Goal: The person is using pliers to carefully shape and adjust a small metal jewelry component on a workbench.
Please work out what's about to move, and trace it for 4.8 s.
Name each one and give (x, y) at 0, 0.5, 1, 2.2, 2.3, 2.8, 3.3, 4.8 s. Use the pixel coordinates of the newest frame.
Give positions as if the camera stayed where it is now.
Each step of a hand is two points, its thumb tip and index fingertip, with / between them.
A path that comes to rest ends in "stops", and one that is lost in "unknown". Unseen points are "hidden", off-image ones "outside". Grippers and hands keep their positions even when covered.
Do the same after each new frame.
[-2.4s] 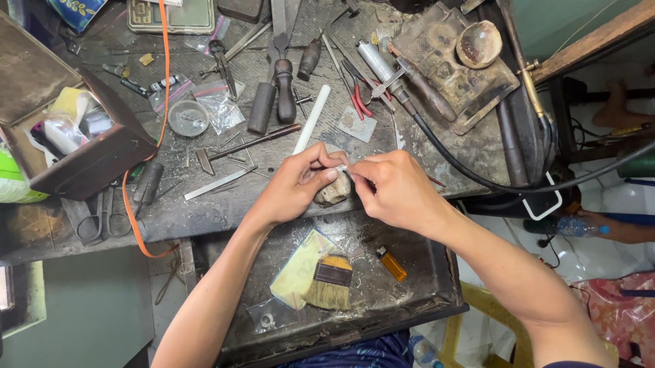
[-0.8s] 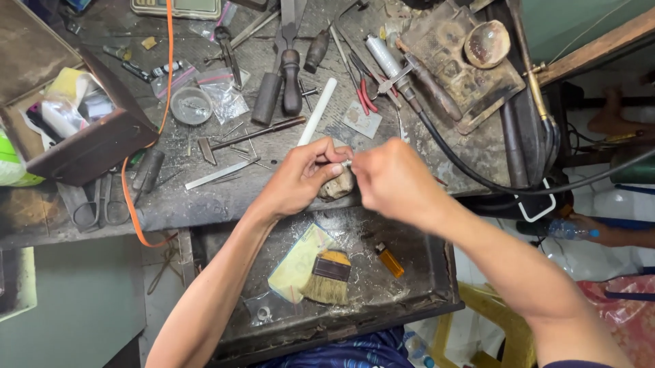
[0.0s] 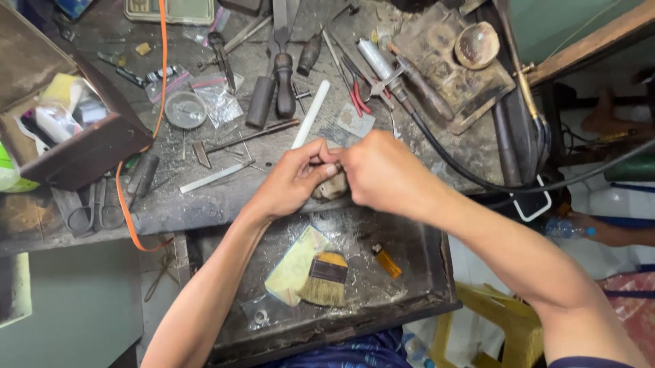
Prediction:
small silver ring: (340, 162) (340, 161) (339, 163) (332, 159) (331, 159) (329, 160) (327, 160) (326, 165)
left hand: (333, 167)/(331, 165) (333, 165)/(337, 162) (332, 165)/(336, 156) (332, 167)/(337, 146) (332, 167)/(337, 146) (334, 170)/(334, 150) (334, 171)/(329, 151) (334, 173)/(323, 162)
right hand: (354, 172)/(358, 175) (368, 161)/(364, 151) (354, 168)/(347, 167) (358, 178)/(339, 168) (357, 179)/(339, 167) (357, 179)/(339, 167) (358, 179)/(339, 167) (375, 159)/(368, 139)

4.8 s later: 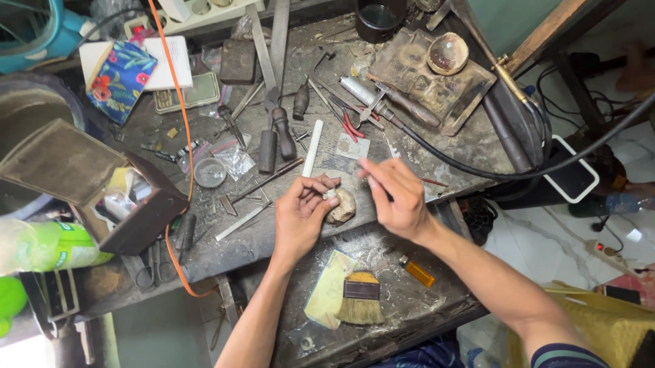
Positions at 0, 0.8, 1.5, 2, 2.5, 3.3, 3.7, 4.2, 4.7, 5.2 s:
small silver ring: (330, 194) (332, 196) (331, 196) (334, 194) (334, 186) (339, 188) (333, 186) (331, 187) (342, 206) (345, 207)
jeweler's saw with wooden handle: (366, 92) (366, 92) (366, 92) (373, 89) (382, 81) (376, 210) (366, 199) (365, 194) (360, 195) (355, 198)
graver with round wooden handle: hidden (321, 130) (322, 129) (345, 115) stops
left hand: (338, 200)/(326, 192) (340, 202)/(327, 198) (340, 202)/(328, 193) (340, 201)/(332, 192) (330, 194)/(335, 175) (338, 195)/(335, 195) (334, 195)/(335, 174) (334, 195)/(330, 181) (348, 212)/(339, 207) (344, 211)/(342, 206)
right hand: (372, 180)/(360, 164) (339, 130)/(328, 134) (347, 125)/(334, 125) (397, 109)/(400, 87) (417, 105)/(417, 85) (383, 259)/(383, 231) (379, 254)/(373, 232) (381, 249)/(375, 221) (379, 253)/(372, 233) (376, 249)/(369, 230)

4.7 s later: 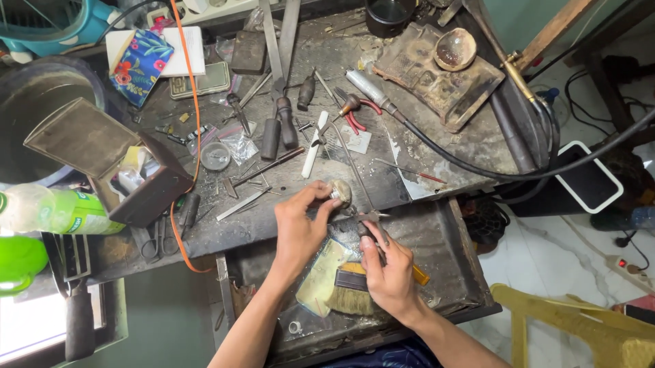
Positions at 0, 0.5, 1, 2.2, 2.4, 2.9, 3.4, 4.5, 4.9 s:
jeweler's saw with wooden handle: (356, 186) (353, 188) (350, 190) (337, 200) (334, 202) (332, 202) (336, 200) stops

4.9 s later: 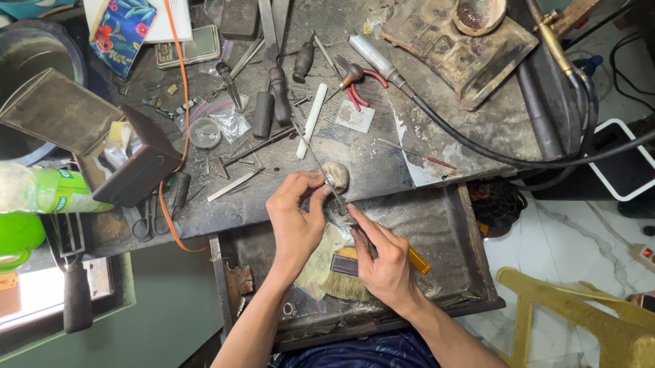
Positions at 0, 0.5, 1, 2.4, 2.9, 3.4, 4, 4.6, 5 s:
jeweler's saw with wooden handle: (332, 188) (349, 209) (345, 179) (350, 201) (340, 173) (338, 169) (340, 173) (356, 205) (347, 175)
left hand: (324, 184)/(324, 187) (324, 184)/(324, 185) (324, 183)/(325, 175) (324, 184)/(325, 182) (323, 180)/(326, 176) (324, 178)/(326, 176) (324, 178)/(327, 178) (324, 180)/(327, 178) (325, 178)/(328, 170)
right hand: (352, 233)/(352, 207) (368, 255)/(369, 232) (360, 227)/(359, 206) (368, 255)/(364, 233) (358, 224)/(355, 204) (357, 221)/(354, 203) (354, 226)/(353, 203) (368, 259)/(366, 236) (361, 227)/(358, 207)

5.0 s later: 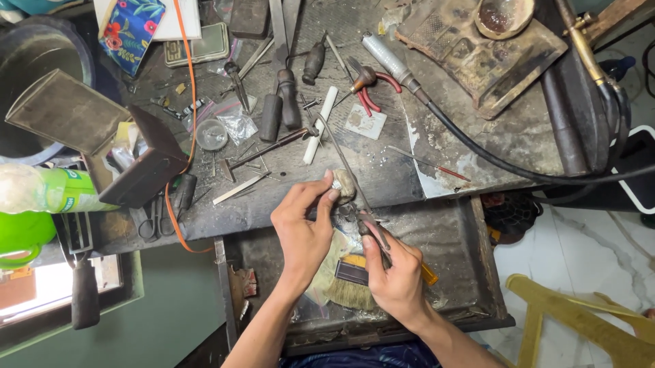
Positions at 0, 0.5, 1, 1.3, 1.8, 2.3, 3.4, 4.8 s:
jeweler's saw with wooden handle: (354, 186) (350, 185) (350, 184) (359, 211) (356, 187) (354, 183) (351, 183) (357, 186)
right hand: (367, 241)/(365, 219) (362, 239)/(362, 218) (365, 247)/(364, 224) (372, 263)/(370, 241) (368, 244)/(366, 222) stops

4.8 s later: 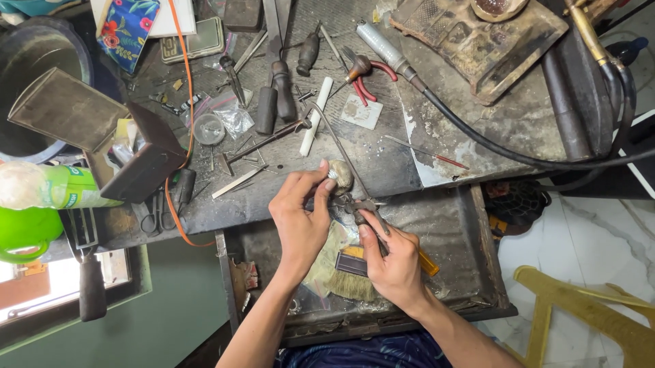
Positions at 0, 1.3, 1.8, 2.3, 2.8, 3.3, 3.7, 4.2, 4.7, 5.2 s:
jeweler's saw with wooden handle: (352, 176) (360, 208) (402, 198) (399, 173) (345, 177) (341, 177) (340, 176) (344, 187) (351, 199) (352, 201)
left hand: (329, 178)/(331, 174) (326, 179)/(329, 174) (327, 181)/(329, 169) (325, 185)/(328, 184) stops
right hand: (362, 231)/(362, 210) (365, 262)/(365, 237) (384, 262)/(382, 236) (389, 249)/(394, 216) (357, 231)/(355, 208) (357, 238)/(356, 217) (359, 237)/(359, 216) (362, 243)/(361, 223) (367, 255)/(365, 234) (370, 257)/(367, 237)

